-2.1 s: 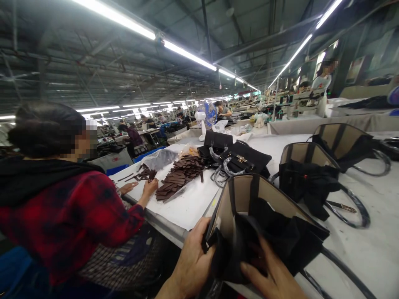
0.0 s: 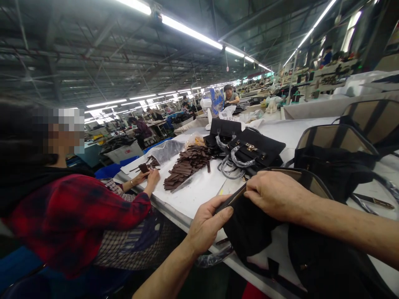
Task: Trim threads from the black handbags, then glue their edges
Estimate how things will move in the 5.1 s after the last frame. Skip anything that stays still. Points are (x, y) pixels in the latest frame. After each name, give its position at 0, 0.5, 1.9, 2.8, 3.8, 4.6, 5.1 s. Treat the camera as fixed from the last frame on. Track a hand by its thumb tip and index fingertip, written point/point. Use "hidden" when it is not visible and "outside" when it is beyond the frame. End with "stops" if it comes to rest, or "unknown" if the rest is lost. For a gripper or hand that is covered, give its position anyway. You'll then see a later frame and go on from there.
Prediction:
black handbag with loose lining: (293, 241) (292, 242) (298, 236) (302, 237) (292, 232) (267, 223) (281, 194)
left hand: (233, 209)/(236, 196) (232, 208)/(236, 198) (233, 202)/(239, 197) (234, 202)/(239, 204) (260, 189)/(267, 188) (228, 175)/(227, 179) (254, 176)/(259, 174)
right hand: (250, 189)/(256, 198) (246, 188)/(253, 195) (268, 179)/(269, 181) (267, 179)/(265, 179) (281, 173)/(275, 169) (323, 176)/(319, 174) (303, 216)/(304, 190)

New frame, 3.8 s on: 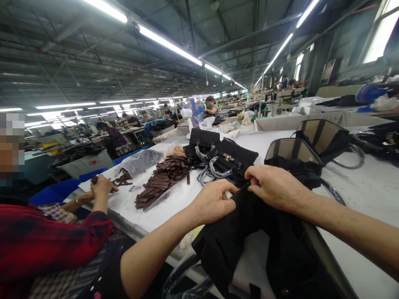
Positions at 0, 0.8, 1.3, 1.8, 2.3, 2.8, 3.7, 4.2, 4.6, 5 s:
black handbag with loose lining: (265, 245) (243, 239) (254, 206) (246, 204) (244, 232) (248, 234) (252, 228) (244, 209) (247, 208) (258, 231)
left hand: (235, 203)/(241, 201) (205, 190)/(204, 195) (230, 189)/(234, 187) unknown
right hand: (254, 185)/(248, 181) (285, 188)/(283, 185) (273, 228)/(273, 202) (268, 225)/(268, 204) (274, 210)/(273, 206) (275, 198)/(278, 201) (261, 187)/(267, 193) (244, 181)/(250, 183) (244, 185)/(248, 187) (264, 191)/(273, 201)

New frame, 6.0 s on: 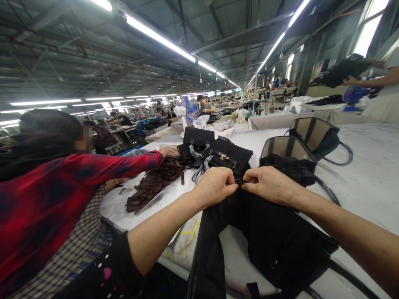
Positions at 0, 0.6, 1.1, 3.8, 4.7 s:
black handbag with loose lining: (257, 241) (251, 239) (249, 239) (238, 255) (239, 275)
left hand: (234, 185)/(232, 188) (222, 193)/(223, 184) (227, 189)/(223, 191) (214, 221)/(215, 216) (221, 219)/(224, 217)
right hand: (246, 185)/(250, 190) (247, 186)/(250, 190) (241, 184)/(240, 185) unknown

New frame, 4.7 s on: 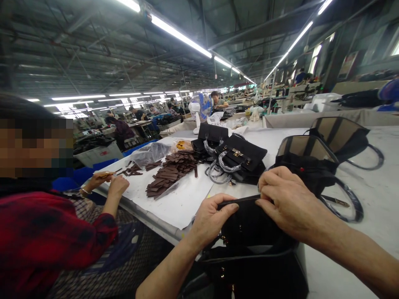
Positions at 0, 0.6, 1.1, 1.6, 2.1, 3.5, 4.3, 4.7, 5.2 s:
black handbag with loose lining: (252, 253) (255, 255) (269, 253) (267, 255) (258, 238) (242, 228) (261, 226) (270, 222) (273, 219)
left hand: (237, 206)/(239, 205) (247, 208)/(246, 206) (252, 203)/(251, 209) (254, 205)/(265, 210) (251, 190)/(246, 195) (223, 175)/(218, 180) (250, 181)/(249, 173) (254, 180)/(252, 178) (259, 173)/(252, 176)
right hand: (259, 196)/(268, 208) (258, 198)/(266, 208) (282, 202)/(292, 212) (287, 197)/(298, 210) (275, 196)/(279, 189) (273, 181)/(268, 168) (306, 257)/(285, 206) (319, 224)/(302, 197) (304, 196)/(302, 185)

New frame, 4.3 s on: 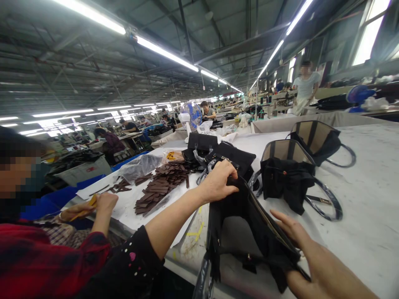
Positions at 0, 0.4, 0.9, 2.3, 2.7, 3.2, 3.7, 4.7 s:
black handbag with loose lining: (249, 237) (259, 231) (261, 228) (262, 228) (263, 226) (264, 227) (267, 227) (278, 236)
left hand: (238, 190)/(236, 182) (241, 188)/(239, 186) (245, 181)/(239, 184) (245, 177)/(240, 181) (245, 177)/(240, 180) (245, 178)/(239, 180) (240, 191)/(233, 175) (238, 186)/(237, 185)
right hand: (294, 265)/(271, 212) (303, 228)/(287, 202) (286, 201)/(286, 189) (269, 190)/(275, 193) (261, 184)/(271, 190) (252, 180)/(254, 184) (257, 182)/(258, 186) (246, 184)/(245, 184)

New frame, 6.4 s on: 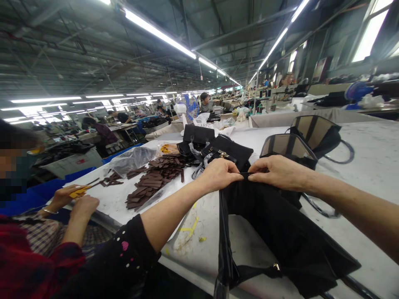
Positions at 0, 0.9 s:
right hand: (251, 176)/(251, 179) (241, 175)/(242, 178)

